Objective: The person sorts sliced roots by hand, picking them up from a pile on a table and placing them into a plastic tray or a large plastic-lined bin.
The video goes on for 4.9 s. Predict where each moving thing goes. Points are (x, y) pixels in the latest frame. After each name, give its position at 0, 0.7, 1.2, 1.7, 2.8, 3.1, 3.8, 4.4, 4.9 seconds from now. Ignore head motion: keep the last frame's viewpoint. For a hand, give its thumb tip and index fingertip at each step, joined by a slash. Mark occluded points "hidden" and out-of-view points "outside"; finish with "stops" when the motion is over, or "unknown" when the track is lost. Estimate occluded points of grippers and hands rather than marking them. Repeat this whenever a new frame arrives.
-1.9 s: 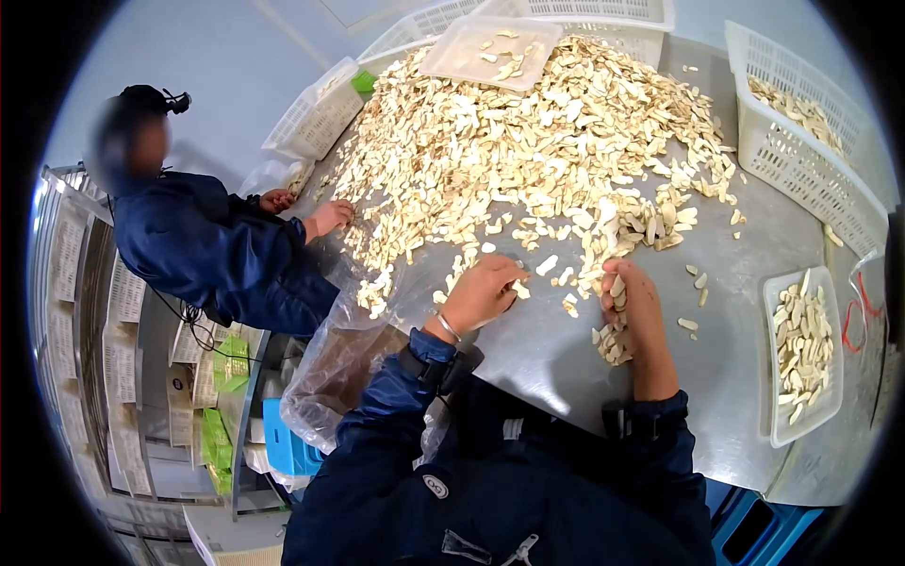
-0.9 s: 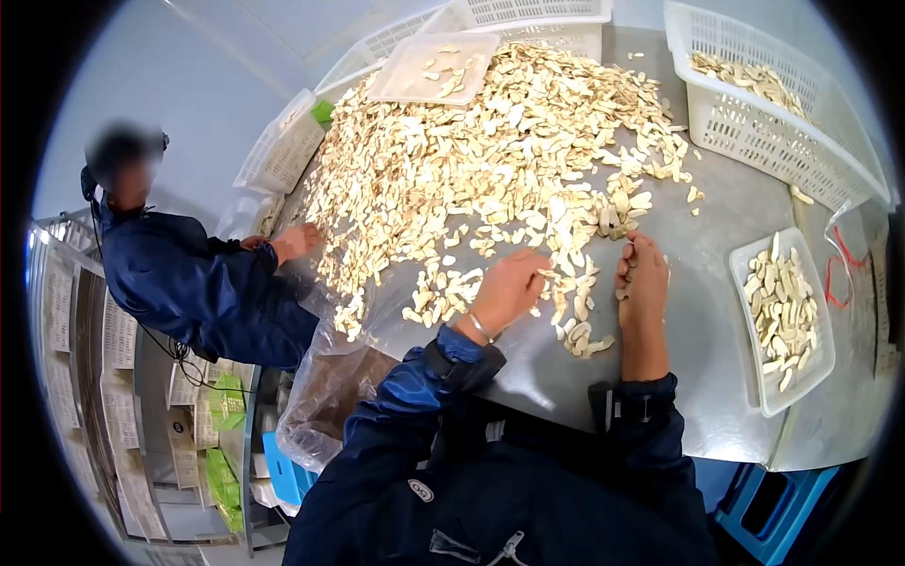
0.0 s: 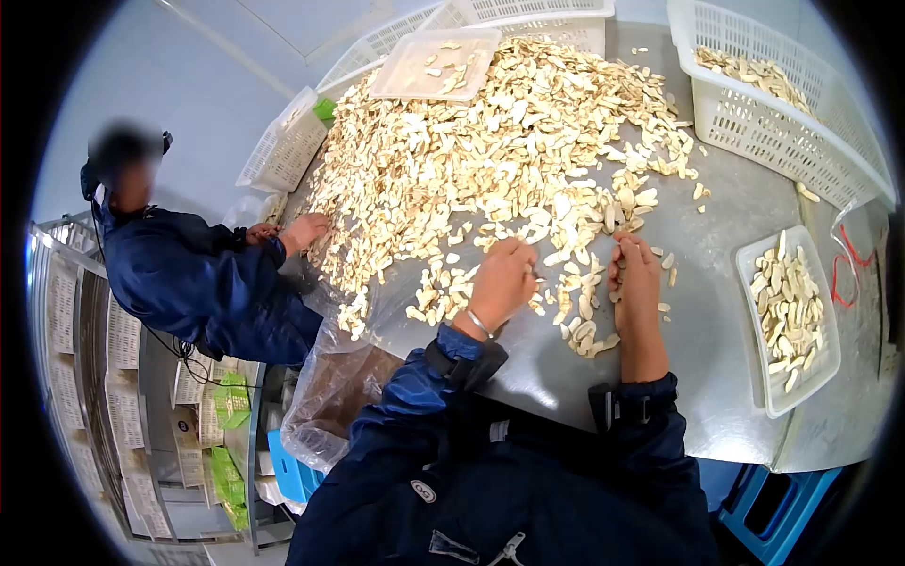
handful of root slices: (617, 283) (615, 284) (588, 283) (629, 278) (624, 280) (626, 280) (677, 278) (550, 340) (540, 420)
left hand: (530, 268)/(533, 260) (529, 282)/(535, 268) (555, 276)/(552, 270) (557, 302)/(561, 289) (575, 334)/(582, 315) (531, 311)/(536, 295) (563, 323)/(563, 309) (543, 309)/(559, 314) (560, 399)/(560, 419)
right hand: (625, 240)/(614, 236) (622, 240)/(613, 237) (594, 246)/(571, 257) (632, 235)/(620, 235) (623, 241)/(618, 233) (627, 241)/(621, 232) (697, 235)/(688, 228) (567, 302)/(564, 283) (535, 363)/(525, 309)

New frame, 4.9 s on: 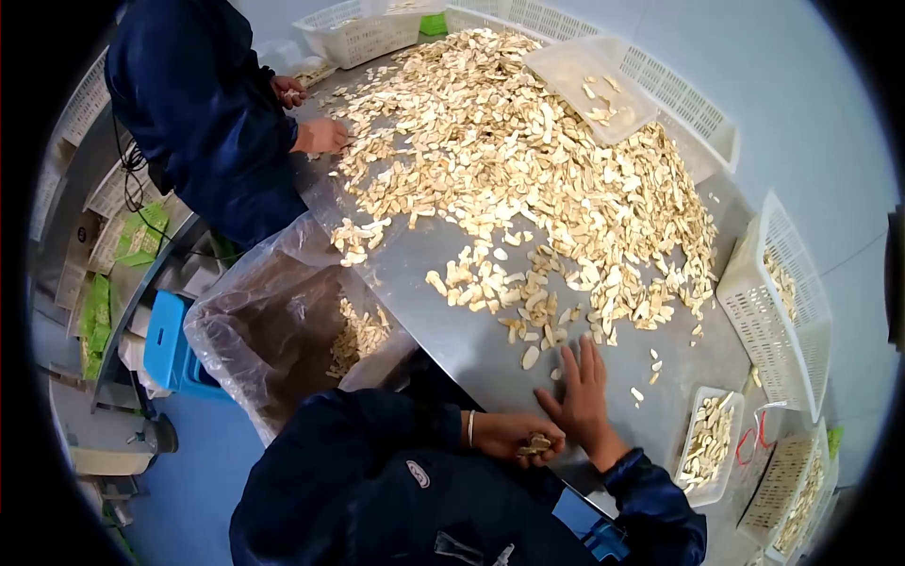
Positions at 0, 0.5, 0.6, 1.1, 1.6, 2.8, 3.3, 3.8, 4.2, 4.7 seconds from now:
handful of root slices: (534, 446) (485, 401) (481, 380) (498, 314) (503, 322) (505, 322) (509, 310) (498, 311) (502, 314) (506, 318)
small heap of root slices: (498, 291) (400, 266) (408, 268) stops
narrow root slice: hidden hidden hidden hidden (523, 270) (548, 273) hidden hidden hidden hidden
left hand: (561, 434)/(556, 451) (508, 386)/(506, 402) (502, 364)/(503, 378) (508, 292)/(515, 299) (515, 298)/(522, 307) (516, 301)/(525, 309) (505, 288)/(526, 289) (505, 289)/(518, 297) (510, 293)/(524, 301) (512, 291)/(529, 306)
right hand: (543, 394)/(568, 349) (417, 279)/(423, 239) (456, 252)/(464, 229) (522, 261)/(530, 258) (531, 267)/(534, 267) (550, 280)/(548, 260) (560, 292)/(558, 282) (607, 284)/(604, 282) (593, 314)/(595, 314) (583, 328)/(587, 328)

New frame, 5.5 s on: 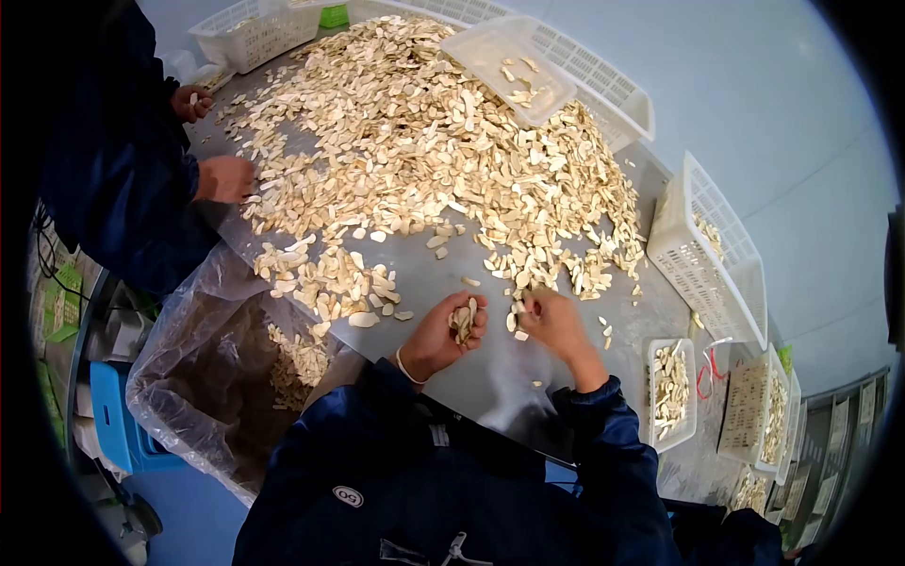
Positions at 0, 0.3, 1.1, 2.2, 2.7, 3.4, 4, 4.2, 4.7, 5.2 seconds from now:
pale root slice: hidden hidden hidden hidden (497, 294) (485, 315) (481, 314) (477, 306) hidden hidden
left hand: (464, 292)/(482, 303) (465, 293)/(484, 304) (463, 293)/(486, 297) (452, 287)/(474, 289) (461, 293)/(475, 291) (480, 316)/(479, 297) (471, 311)/(480, 298) (474, 313)/(479, 293) (484, 315)/(487, 302) (477, 304)/(478, 296)
right hand: (525, 313)/(534, 310) (540, 310)/(546, 309) (537, 291)/(539, 281) (490, 306)/(504, 302) (504, 302)/(502, 306) (491, 304)/(489, 312) (540, 305)/(541, 295) (526, 315)/(526, 302) (500, 314)/(498, 304) (486, 320)/(485, 305)

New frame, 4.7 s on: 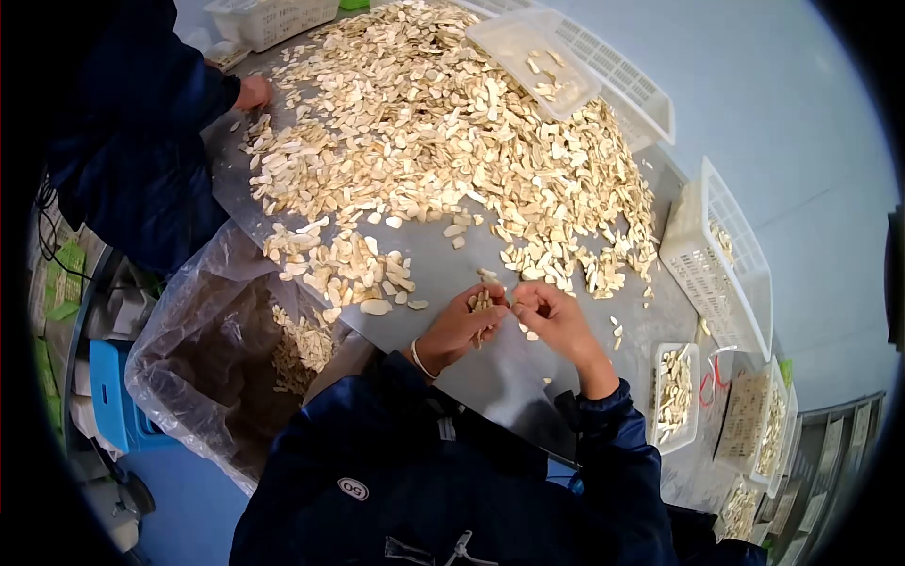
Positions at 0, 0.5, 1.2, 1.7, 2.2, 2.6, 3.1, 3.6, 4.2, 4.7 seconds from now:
oval root slice: hidden hidden hidden hidden hidden hidden (580, 280) (560, 284) (516, 325) (516, 325)
left hand: (501, 309)/(504, 296) (494, 297)/(495, 289) (499, 305)/(505, 298) (487, 297)/(497, 293) (480, 287)/(497, 287) (470, 277)/(496, 286) stops
right hand: (517, 309)/(515, 299) (503, 315)/(503, 299) (501, 322)/(507, 311) (554, 282)/(566, 281) (595, 281)/(597, 278) (596, 281)/(602, 278) (578, 280)/(573, 278) (561, 284)/(554, 282) (560, 266)/(558, 259) (556, 281)/(558, 277)

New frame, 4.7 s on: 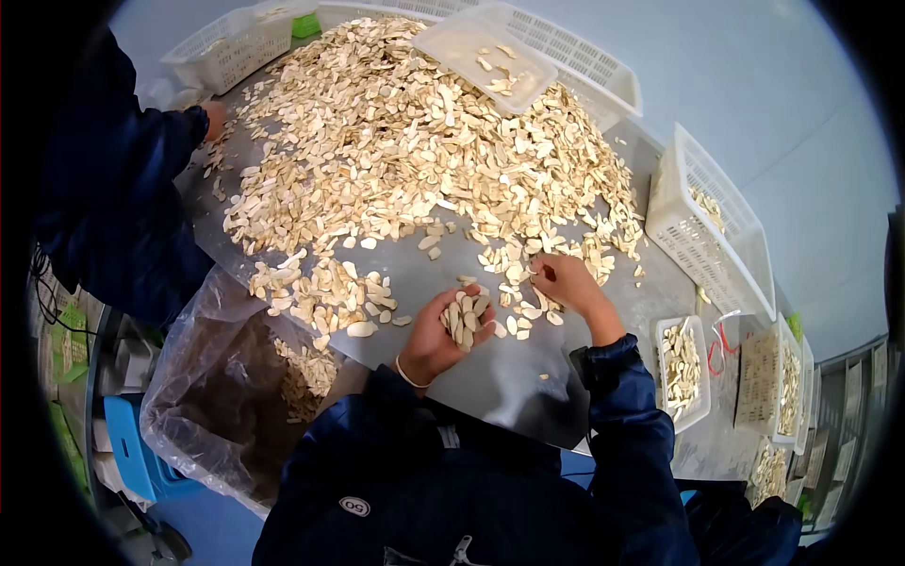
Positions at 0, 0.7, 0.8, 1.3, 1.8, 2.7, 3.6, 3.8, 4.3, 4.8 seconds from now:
handful of root slices: (464, 318) (457, 323) (458, 322) (456, 320) (457, 319) (459, 319) (456, 318) (455, 318) (457, 317) (441, 317)
left hand: (450, 289)/(476, 288) (452, 290)/(476, 293) (453, 290)/(477, 293) (451, 289)/(476, 292) (451, 288)/(474, 291) (449, 290)/(473, 289) (449, 289)/(473, 289) (449, 288)/(472, 289) (444, 288)/(468, 286) (429, 286)/(450, 282)
right hand: (537, 277)/(539, 272) (547, 277)/(546, 278) (535, 282)/(537, 285) (543, 256)/(549, 251) (532, 263)/(536, 260) (521, 280)/(517, 260) (533, 278)/(522, 261) (528, 282)/(518, 264) (530, 279)/(519, 267) (492, 280)/(483, 269)

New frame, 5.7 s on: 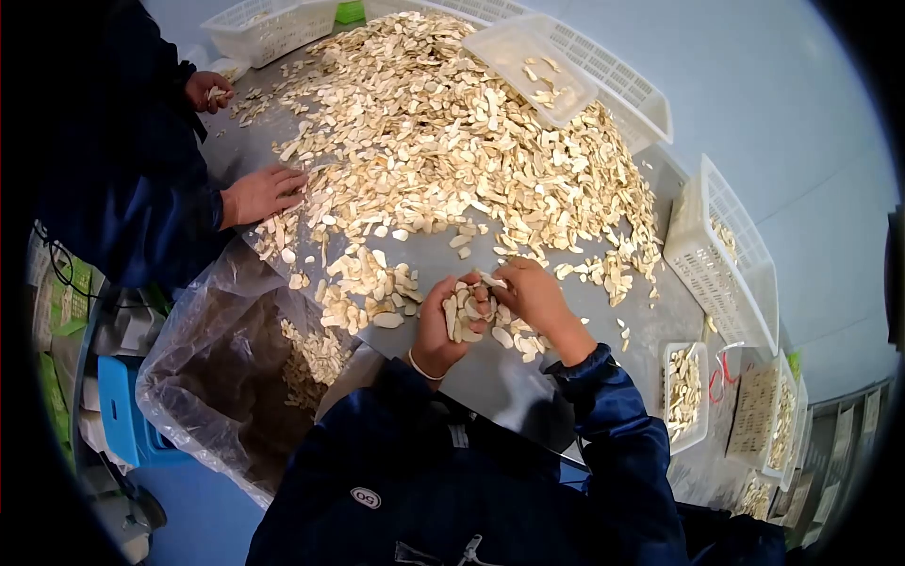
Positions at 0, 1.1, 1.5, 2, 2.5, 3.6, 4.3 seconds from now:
long root slice: (492, 280) (516, 285) (512, 279) (524, 279) (510, 286) hidden hidden
left hand: (450, 277)/(475, 277) (461, 281)/(483, 283) (468, 288)/(495, 289) (464, 284)/(490, 280) (472, 291)/(495, 290) (471, 289)/(493, 290) (546, 327)/(559, 333)
right hand: (498, 291)/(498, 278) (519, 280)/(515, 279) (518, 282)/(513, 277) (532, 281)/(517, 260) (514, 294)/(507, 282) (566, 291)/(565, 277) (616, 456)/(627, 446)

